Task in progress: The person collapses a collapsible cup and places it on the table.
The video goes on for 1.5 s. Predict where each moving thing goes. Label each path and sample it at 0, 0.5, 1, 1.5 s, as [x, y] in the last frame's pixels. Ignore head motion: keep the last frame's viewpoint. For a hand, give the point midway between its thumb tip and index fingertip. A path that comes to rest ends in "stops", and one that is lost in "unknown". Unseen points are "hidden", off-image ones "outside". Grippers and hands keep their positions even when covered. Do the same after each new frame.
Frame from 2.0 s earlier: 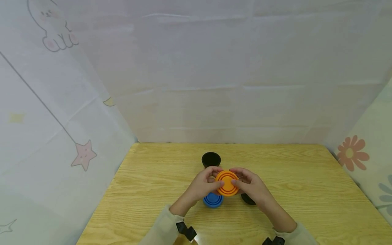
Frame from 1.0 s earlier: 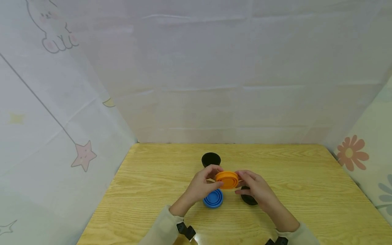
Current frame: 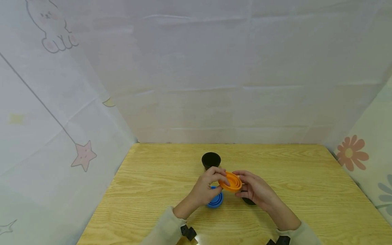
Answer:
orange collapsible cup: [231, 182] [233, 181] [234, 180] [237, 176]
left hand: [221, 186] [220, 179] [220, 172] [226, 170]
right hand: [230, 174] [232, 173] [234, 172] [238, 169]

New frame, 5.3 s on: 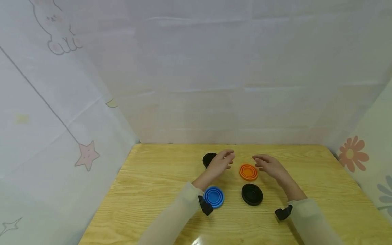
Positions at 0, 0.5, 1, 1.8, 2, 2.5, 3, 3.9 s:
black collapsible cup: [210, 161] [210, 161] [210, 161] [210, 161] [210, 161] [212, 164] [213, 164] [218, 172]
left hand: [229, 152] [213, 151] [206, 161] [202, 165] [202, 164] [202, 162] [203, 161] [208, 165]
right hand: [249, 157] [239, 157] [228, 158] [215, 162] [213, 162] [212, 163] [213, 162] [219, 163]

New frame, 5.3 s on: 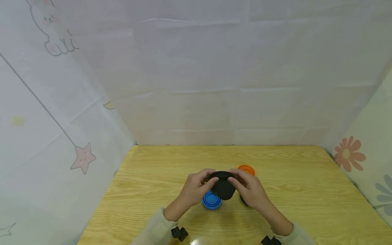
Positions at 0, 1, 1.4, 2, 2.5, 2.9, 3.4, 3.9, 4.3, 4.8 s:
left hand: [213, 178] [213, 178] [212, 179] [215, 180] [216, 185] [217, 185] stops
right hand: [223, 177] [226, 177] [224, 179] [225, 179] [225, 182] [223, 185] stops

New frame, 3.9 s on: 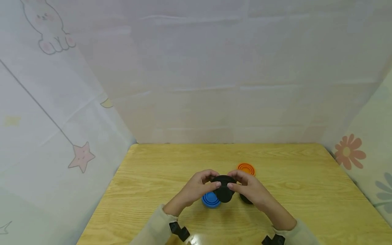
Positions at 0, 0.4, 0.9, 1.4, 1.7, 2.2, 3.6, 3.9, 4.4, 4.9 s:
black collapsible cup: [224, 188] [224, 187] [223, 187] [223, 187] [224, 185] [224, 182] [222, 179] [219, 175] [223, 180] [223, 173]
left hand: [216, 182] [216, 180] [217, 180] [216, 180] [216, 178] [217, 176] [212, 173] [209, 171] [214, 178] [212, 177]
right hand: [222, 182] [222, 181] [221, 182] [221, 182] [222, 180] [223, 175] [222, 173] [222, 172] [224, 172] [225, 169]

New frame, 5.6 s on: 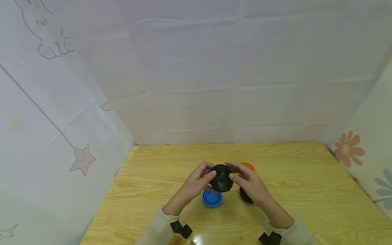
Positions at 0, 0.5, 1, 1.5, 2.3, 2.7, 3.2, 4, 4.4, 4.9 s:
black collapsible cup: [221, 178] [224, 181] [224, 183] [223, 185] [223, 186] [223, 185] [224, 183] stops
left hand: [212, 171] [215, 173] [215, 175] [215, 177] [215, 179] [215, 177] stops
right hand: [223, 169] [222, 172] [221, 174] [221, 176] [220, 178] [220, 176] [223, 172] [226, 171] stops

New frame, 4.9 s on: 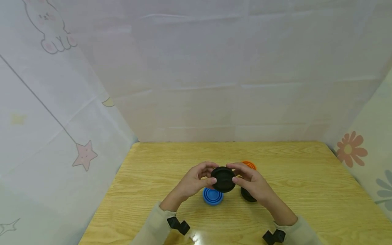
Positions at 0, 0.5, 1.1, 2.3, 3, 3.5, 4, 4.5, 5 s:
left hand: [213, 173] [214, 174] [214, 175] [213, 172] [214, 173] [214, 174] [215, 177] [213, 183] [208, 169]

